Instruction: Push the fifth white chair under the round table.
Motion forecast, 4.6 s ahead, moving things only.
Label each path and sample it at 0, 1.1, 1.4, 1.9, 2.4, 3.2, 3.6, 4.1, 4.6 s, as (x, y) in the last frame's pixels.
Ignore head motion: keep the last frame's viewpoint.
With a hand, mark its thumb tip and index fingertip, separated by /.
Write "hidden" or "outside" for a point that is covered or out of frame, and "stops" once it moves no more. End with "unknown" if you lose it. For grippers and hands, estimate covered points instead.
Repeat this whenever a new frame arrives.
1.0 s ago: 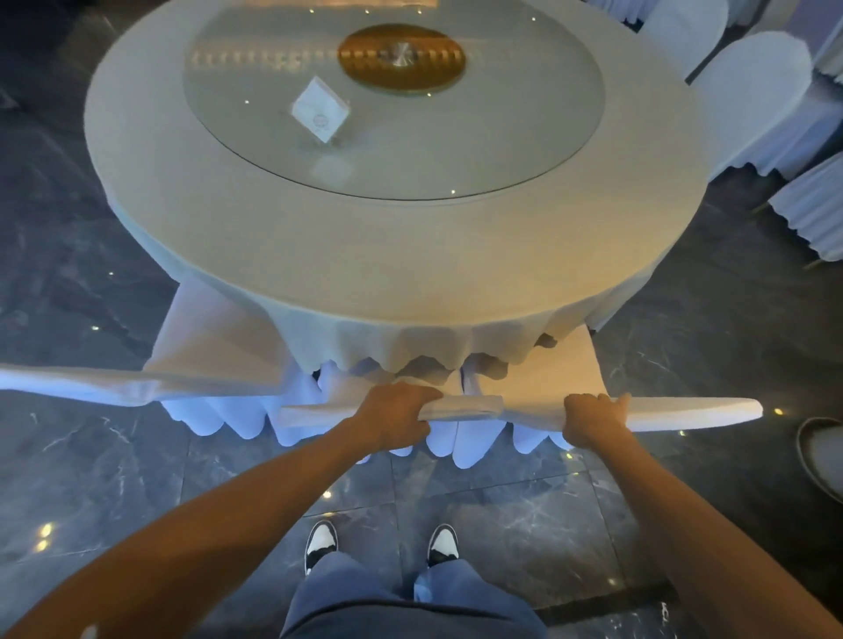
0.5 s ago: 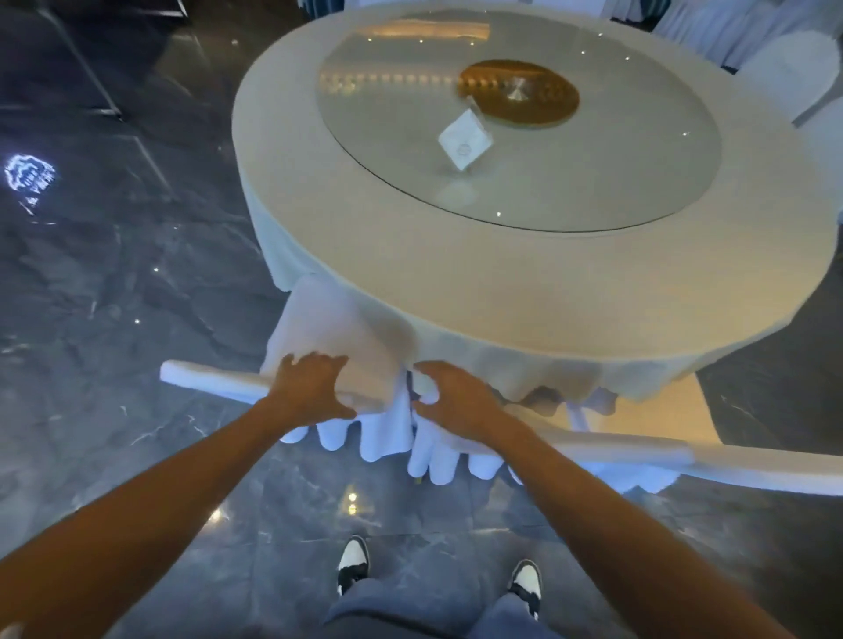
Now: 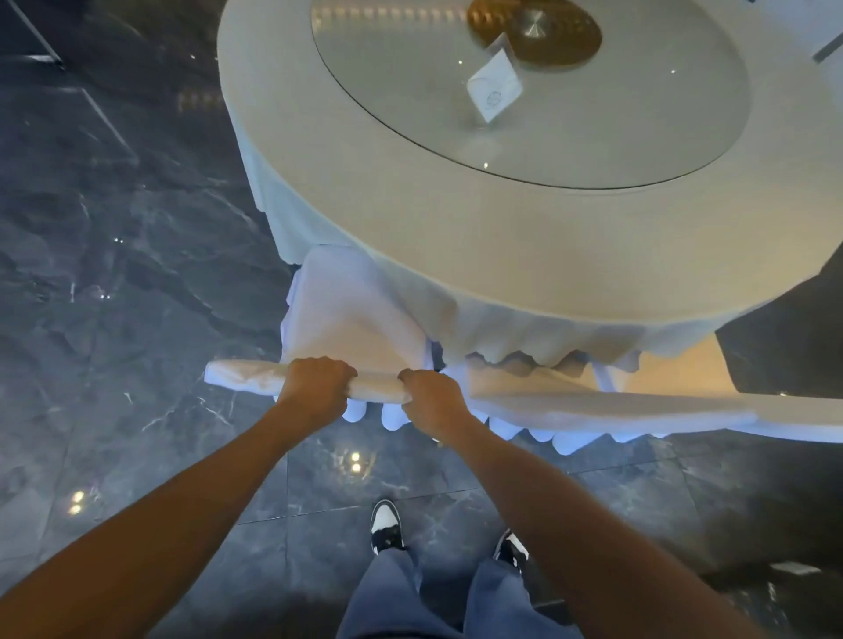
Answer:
white covered chair: (336, 356) (365, 382) (362, 379) (347, 372) stops
white covered chair: (698, 395) (698, 395) (698, 395) (698, 395) (713, 392) (730, 392) (753, 386) (774, 380) (821, 377)
left hand: (334, 390)/(348, 381) (418, 432)/(414, 420) (486, 421)/(481, 413) (759, 410)/(746, 398) (831, 434)/(806, 395) (838, 430)/(838, 415) outside (817, 406)/(819, 395) outside
right hand: (413, 403)/(408, 390) (486, 424)/(474, 401) (529, 407)/(520, 388) outside outside outside outside outside outside

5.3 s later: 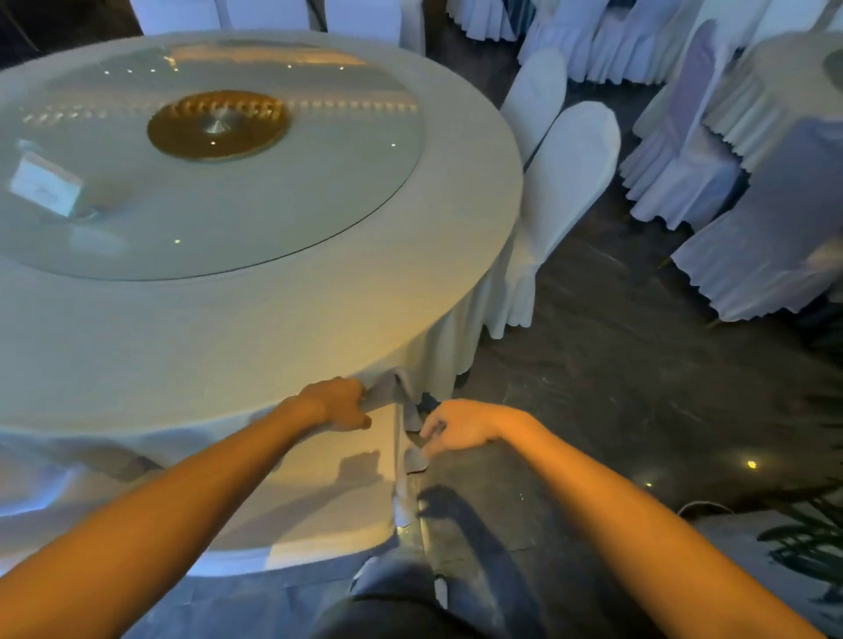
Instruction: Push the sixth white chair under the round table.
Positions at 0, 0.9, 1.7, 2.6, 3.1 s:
white covered chair: (560, 191) (560, 191) (573, 180) (546, 189) (555, 184)
left hand: (377, 419)/(370, 392) (581, 184)/(567, 177) (632, 118)/(602, 116) (587, 111)/(576, 115) (587, 104)/(576, 106)
right hand: (431, 445)/(432, 433) (614, 182)/(605, 168) (643, 97)/(624, 79) (578, 82)/(560, 79) (562, 79)/(555, 81)

